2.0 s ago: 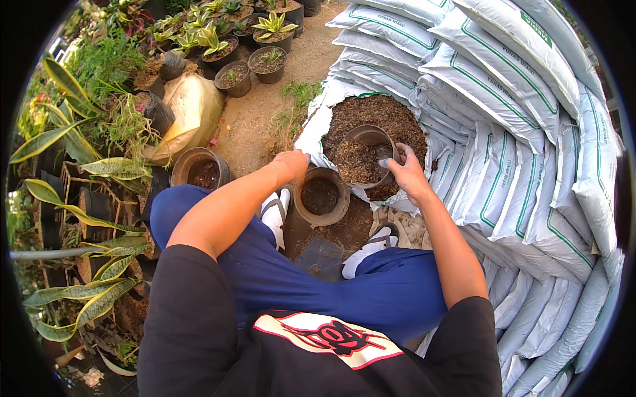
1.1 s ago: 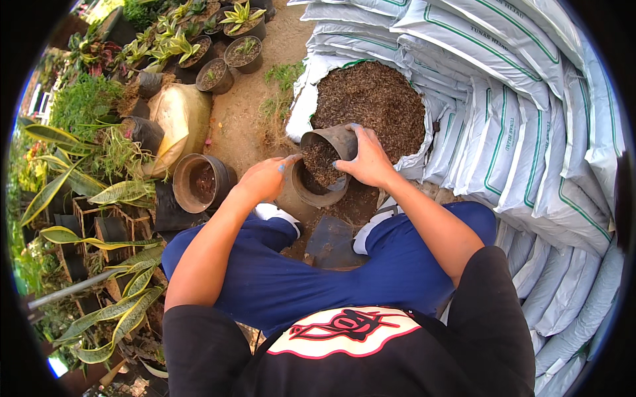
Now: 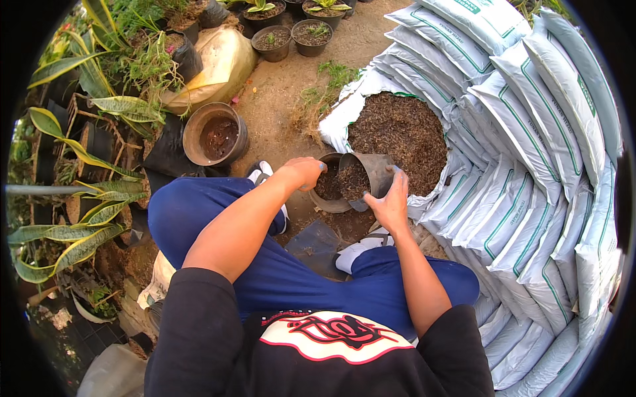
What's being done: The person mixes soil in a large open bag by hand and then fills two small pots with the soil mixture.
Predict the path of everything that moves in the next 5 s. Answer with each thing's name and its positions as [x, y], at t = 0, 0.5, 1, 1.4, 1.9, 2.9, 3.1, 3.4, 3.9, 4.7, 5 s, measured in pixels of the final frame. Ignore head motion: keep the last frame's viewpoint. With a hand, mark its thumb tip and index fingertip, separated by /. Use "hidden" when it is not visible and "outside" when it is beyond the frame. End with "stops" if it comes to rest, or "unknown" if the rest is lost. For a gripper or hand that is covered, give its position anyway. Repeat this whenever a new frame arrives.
small dark plastic pot with broken rim: [367, 180] [368, 177] [370, 175] [364, 176] [365, 173] [369, 171] [369, 170] [360, 172] [358, 167] [358, 172] [363, 171]
left hand: [300, 181]/[324, 170] [298, 181]/[324, 171] [297, 182]/[324, 173] [303, 179]/[325, 171] [301, 175]/[324, 170] [292, 176]/[322, 164] [290, 177]/[322, 164] [290, 178]/[321, 163] [290, 178]/[319, 163] [298, 180]/[305, 178] [295, 183]/[313, 177]
right hand: [369, 193]/[393, 167] [365, 195]/[394, 166] [364, 196]/[393, 167] [361, 197]/[389, 168] [358, 196]/[387, 166] [362, 197]/[390, 169] [362, 200]/[389, 171] [355, 200]/[380, 172] [353, 197]/[378, 170] [356, 196]/[378, 171] [360, 194]/[382, 170]

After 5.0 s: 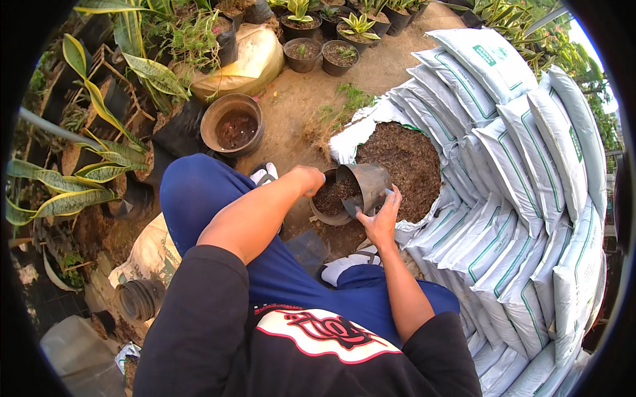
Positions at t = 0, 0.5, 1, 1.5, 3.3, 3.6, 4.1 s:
small dark plastic pot with broken rim: [365, 189] [367, 191] [370, 192] [369, 189] [357, 181] [355, 182] [394, 174]
left hand: [296, 190]/[312, 188] [298, 191]/[306, 188] [298, 190]/[303, 190] [297, 190]/[303, 190] [302, 180]/[315, 172] [300, 181]/[314, 171] [321, 181]/[334, 168]
right hand: [358, 210]/[382, 190] [365, 213]/[388, 191] [366, 211]/[387, 195] [364, 210]/[386, 195] [348, 211]/[368, 193] [349, 209]/[369, 193] [398, 183]/[413, 190]

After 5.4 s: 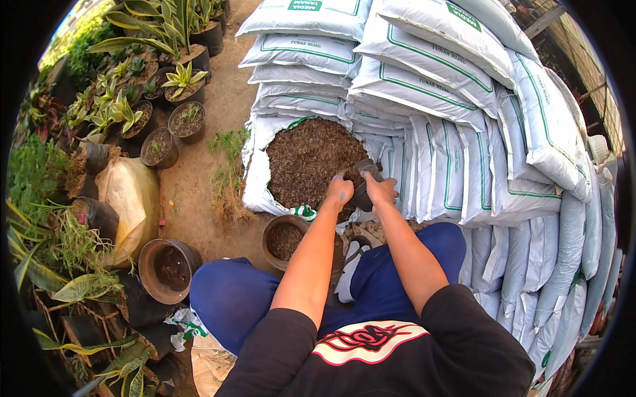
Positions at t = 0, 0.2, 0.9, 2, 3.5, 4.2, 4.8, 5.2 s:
small dark plastic pot with broken rim: [365, 185] [365, 182] [365, 171] [302, 212] [311, 211] [306, 217] [300, 221] [298, 223]
left hand: [349, 186]/[347, 172] [346, 179]/[345, 166] [300, 176]/[307, 161] [248, 249]/[246, 229] [247, 265]/[253, 241] [246, 265]/[254, 244] stops
right hand: [366, 177]/[395, 183] [370, 171]/[393, 181] [369, 167]/[383, 174] [312, 227]/[317, 190] [325, 226]/[327, 190] [318, 231]/[323, 199] [310, 237]/[317, 207] [309, 240]/[314, 211]

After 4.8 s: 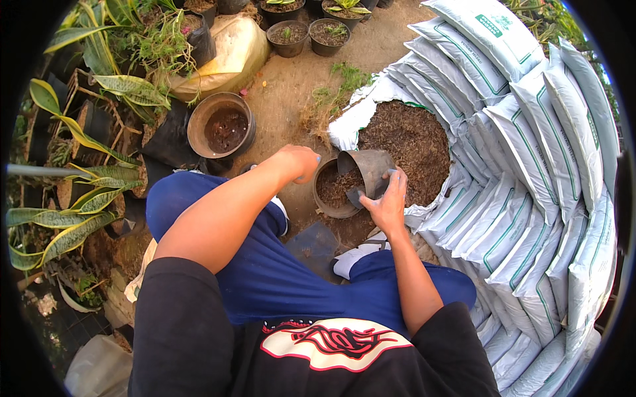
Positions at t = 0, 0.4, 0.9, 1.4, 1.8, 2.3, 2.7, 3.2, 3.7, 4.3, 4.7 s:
small dark plastic pot with broken rim: [366, 175] [363, 175] [362, 172] [371, 176] [374, 175] [371, 174] [368, 176] [409, 155] [452, 187] [447, 182] [443, 182]
left hand: [291, 174]/[301, 170] [293, 175]/[307, 168] [295, 176]/[308, 169] [294, 176]/[306, 170] [293, 176]/[308, 170] [292, 176]/[306, 170] [294, 173]/[302, 170] [339, 167]/[351, 159] [378, 173]/[393, 162] [406, 178]/[421, 147] [413, 185]/[425, 163]
right hand: [363, 194]/[388, 175] [360, 196]/[384, 175] [354, 196]/[378, 178] [367, 199]/[388, 180] [370, 196]/[393, 180] [362, 196]/[385, 180] [362, 198]/[382, 180] [408, 169]/[431, 172] [439, 186]/[456, 199] [430, 182]/[451, 192] [430, 183]/[445, 195]

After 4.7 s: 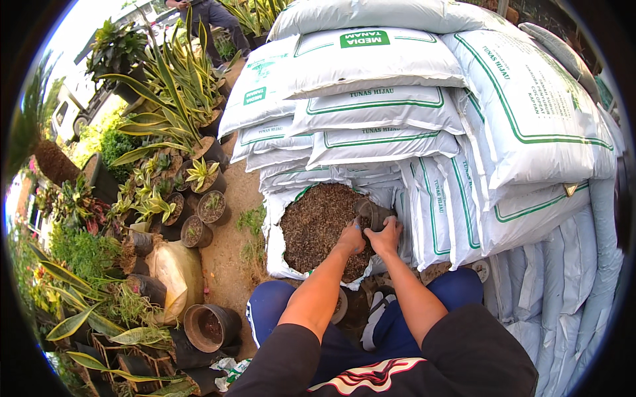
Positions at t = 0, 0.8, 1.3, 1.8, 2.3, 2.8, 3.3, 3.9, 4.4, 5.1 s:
small dark plastic pot with broken rim: [375, 217] [369, 205] [345, 241] [337, 286] [340, 276] [338, 278] [337, 279] [335, 277] [333, 281] [322, 278]
left hand: [360, 243]/[354, 217] [314, 254]/[320, 230] [288, 280]/[293, 264] [288, 292]/[291, 291] [291, 290]/[293, 290] [288, 291]/[291, 290] [289, 291]/[292, 290] [287, 288]/[289, 287] [287, 286]/[289, 285] [273, 296]/[286, 282]
right hand: [366, 229]/[387, 222] [374, 211]/[391, 214] [361, 243]/[372, 231] [346, 301]/[349, 275] [345, 296]/[353, 274] [343, 296]/[353, 275] [343, 297]/[351, 275] [341, 298]/[351, 275] [341, 298]/[350, 276] [330, 303]/[337, 279]

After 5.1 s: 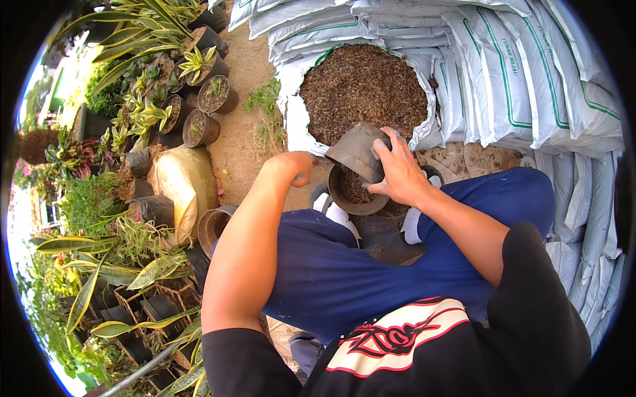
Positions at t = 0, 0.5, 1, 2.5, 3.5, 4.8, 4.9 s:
small dark plastic pot with broken rim: [359, 152] [356, 166] [359, 161] [367, 158] [364, 143] [414, 66] [413, 66]
left hand: [298, 182]/[311, 164] [293, 179]/[299, 181] [290, 176]/[313, 164] [301, 170]/[308, 160] [297, 167]/[303, 166] [358, 98]/[344, 66] [360, 98]/[346, 67]
right hand: [370, 185]/[379, 153] [370, 194]/[373, 161] [373, 185]/[376, 153] [382, 181]/[389, 151] [381, 166]/[394, 137] [406, 81]/[428, 67] [404, 82]/[426, 67]

